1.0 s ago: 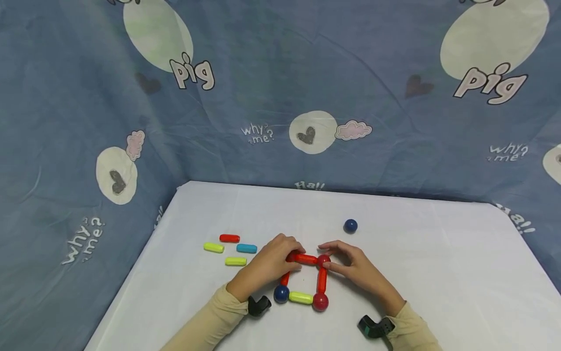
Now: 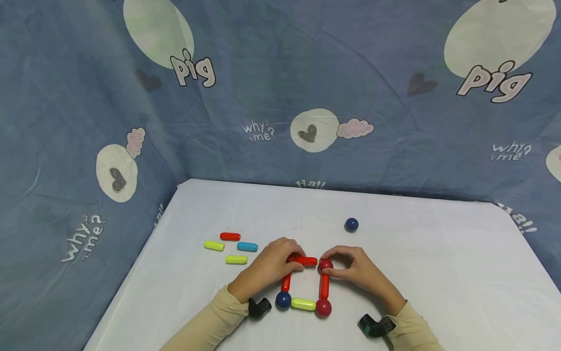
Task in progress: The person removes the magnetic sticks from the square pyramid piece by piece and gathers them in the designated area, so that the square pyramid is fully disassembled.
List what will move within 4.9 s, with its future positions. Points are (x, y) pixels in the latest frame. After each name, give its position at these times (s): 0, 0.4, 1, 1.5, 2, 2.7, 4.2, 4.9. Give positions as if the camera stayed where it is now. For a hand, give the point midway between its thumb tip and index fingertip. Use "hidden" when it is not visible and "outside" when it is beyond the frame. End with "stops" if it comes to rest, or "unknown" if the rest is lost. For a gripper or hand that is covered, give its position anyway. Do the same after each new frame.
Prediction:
red magnetic stick: (306, 261) (306, 253) (301, 248) (306, 255) (306, 256) (306, 263) (273, 236) (268, 238)
red magnetic stick: (286, 283) (287, 278) (294, 275) (306, 284) (308, 285) (312, 292) stops
yellow magnetic stick: (303, 304) (302, 303) (301, 304) (311, 316) (314, 318) (320, 325) stops
red magnetic stick: (324, 287) (324, 287) (327, 293) (338, 308) (341, 311) (346, 317) stops
red magnetic ball: (290, 256) (289, 256) (302, 260) (316, 268) (318, 269) (320, 274) stops
blue magnetic ball: (283, 300) (283, 297) (284, 292) (294, 302) (297, 304) (301, 311) stops
red magnetic ball: (323, 308) (322, 308) (319, 316) (329, 330) (333, 333) (339, 339) stops
red magnetic ball: (325, 266) (326, 266) (333, 276) (346, 288) (348, 292) stops
left hand: (296, 263) (295, 257) (296, 253) (302, 261) (302, 261) (299, 265) (267, 238) (263, 236)

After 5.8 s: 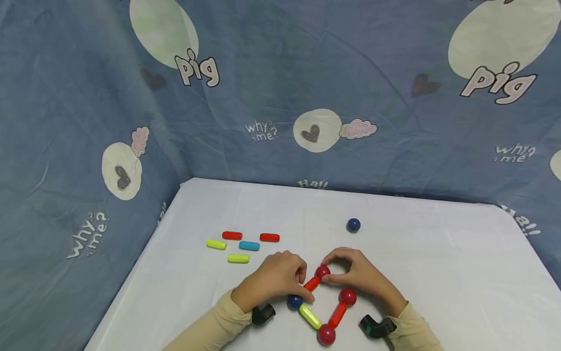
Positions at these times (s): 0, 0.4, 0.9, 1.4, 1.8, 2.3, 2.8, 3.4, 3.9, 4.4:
red magnetic stick: (311, 285) (306, 271) (307, 269) (308, 268) (309, 269) stops
yellow magnetic stick: (310, 317) (288, 293) (291, 291) stops
red magnetic stick: (337, 315) (309, 311) stops
red magnetic ball: (323, 273) (323, 271) (324, 267) (325, 267) (326, 268) (333, 257) (369, 232) (367, 236) stops
blue magnetic ball: (295, 301) hidden hidden hidden hidden (296, 268) stops
red magnetic ball: (326, 334) (290, 314) stops
red magnetic ball: (347, 297) (329, 307) (332, 304) (331, 304) (331, 304) (332, 309) stops
left hand: (299, 290) (295, 272) (297, 272) (299, 269) (300, 270) stops
right hand: (313, 271) (313, 270) (314, 266) (314, 267) (315, 267) (323, 255) (359, 231) stops

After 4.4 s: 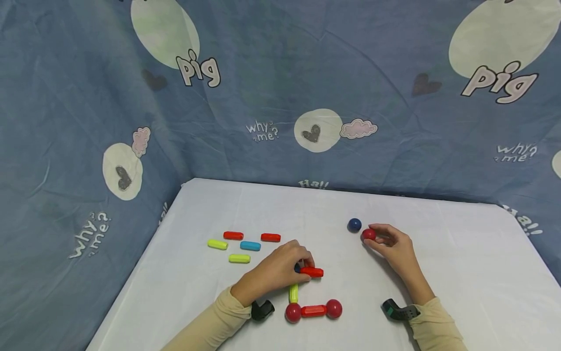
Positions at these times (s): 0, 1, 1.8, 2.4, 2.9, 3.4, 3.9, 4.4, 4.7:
red magnetic stick: (313, 272) (303, 256) (305, 270) (306, 271) (287, 257) (279, 250) stops
yellow magnetic stick: (294, 292) (306, 281) (311, 286) (312, 286) (315, 282) stops
blue magnetic ball: (298, 268) (313, 264) (322, 270) (323, 271) (326, 267) stops
red magnetic ball: (293, 313) (297, 300) (298, 302) (299, 303) (303, 298) stops
red magnetic ball: (334, 309) (337, 316) (334, 330) (335, 331) (338, 327) stops
left hand: (303, 273) (301, 258) (300, 272) (301, 273) (282, 260) (272, 250) (274, 247) (305, 271) (311, 282)
right hand: (358, 233) (352, 232) (313, 267) stops

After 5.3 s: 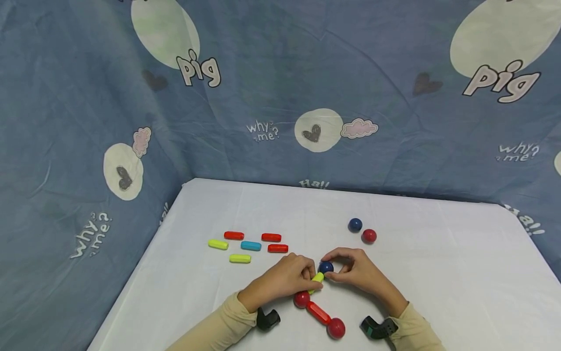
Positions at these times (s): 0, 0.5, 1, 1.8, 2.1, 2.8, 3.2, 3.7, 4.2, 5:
yellow magnetic stick: (316, 281) (315, 284) (315, 287) (316, 287) (315, 287) (320, 279) (319, 270) (315, 266) (313, 273) (303, 273)
red magnetic stick: (318, 313) (315, 313) (313, 318) (313, 318) (312, 318) (311, 308) (328, 289) (334, 290) stops
blue magnetic ball: (326, 268) (327, 264) (328, 263) (388, 231) (386, 236) stops
red magnetic ball: (302, 299) (299, 299) (297, 302) (297, 302) (297, 302) hidden hidden (331, 269) stops
red magnetic ball: (336, 329) (332, 329) (328, 334) (329, 334) (329, 334) (321, 330) (339, 308) (336, 313) stops
left hand: (309, 284) (308, 286) (307, 290) (307, 290) (307, 290) (314, 282) (311, 271) (308, 267) (307, 274) (295, 275)
right hand: (316, 267) (316, 264) (319, 260) (377, 228) (375, 231) (381, 220) (344, 241) (322, 263) (322, 269) (324, 268)

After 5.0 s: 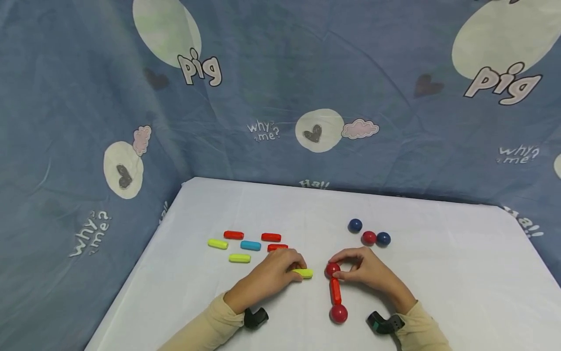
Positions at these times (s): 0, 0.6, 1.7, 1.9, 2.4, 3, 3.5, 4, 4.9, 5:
yellow magnetic stick: (302, 273) (235, 274) (232, 270) stops
red magnetic stick: (336, 292) (335, 292) (334, 291) (332, 291) (325, 289) (325, 286) (325, 285) (323, 291) stops
red magnetic ball: (332, 270) (332, 270) (332, 270) (331, 270) (332, 271) (331, 270) (331, 271) (333, 266) (368, 240) (381, 236)
red magnetic ball: (338, 314) (338, 314) (335, 314) (333, 314) (317, 308) (316, 308) (314, 307) (309, 310) stops
left hand: (295, 275) (232, 276) (230, 267) (247, 271) (301, 288) (316, 290) stops
right hand: (324, 268) (324, 268) (324, 267) (323, 267) (321, 267) (322, 267) (322, 269) (323, 265) (359, 239) (372, 234)

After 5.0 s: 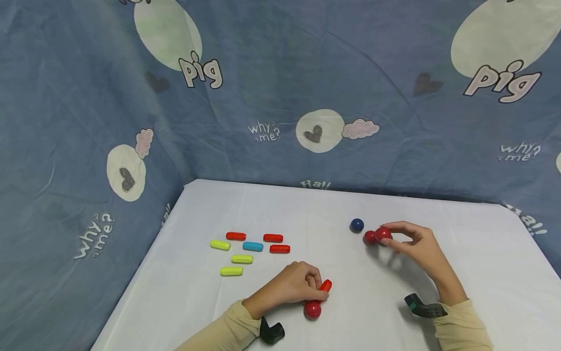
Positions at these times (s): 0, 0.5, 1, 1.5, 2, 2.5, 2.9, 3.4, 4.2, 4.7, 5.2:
red magnetic stick: (324, 289) (324, 288) (324, 288) (325, 286) (325, 289) (317, 278) (315, 278) (293, 269) (274, 264) stops
red magnetic ball: (383, 235) (402, 236) stops
red magnetic ball: (312, 309) (312, 309) (313, 309) (313, 309) (338, 305) (336, 279) (333, 279) (334, 275) (333, 274) (333, 273) (350, 242)
left hand: (315, 293) (315, 292) (315, 292) (316, 292) (318, 288) (312, 279) (310, 279) (288, 271) (268, 264) (304, 301) (310, 313)
right hand: (373, 233) (393, 232) (388, 235) (392, 227) (346, 248) (326, 276) (324, 276) (325, 273) (325, 272) (325, 270) (338, 244)

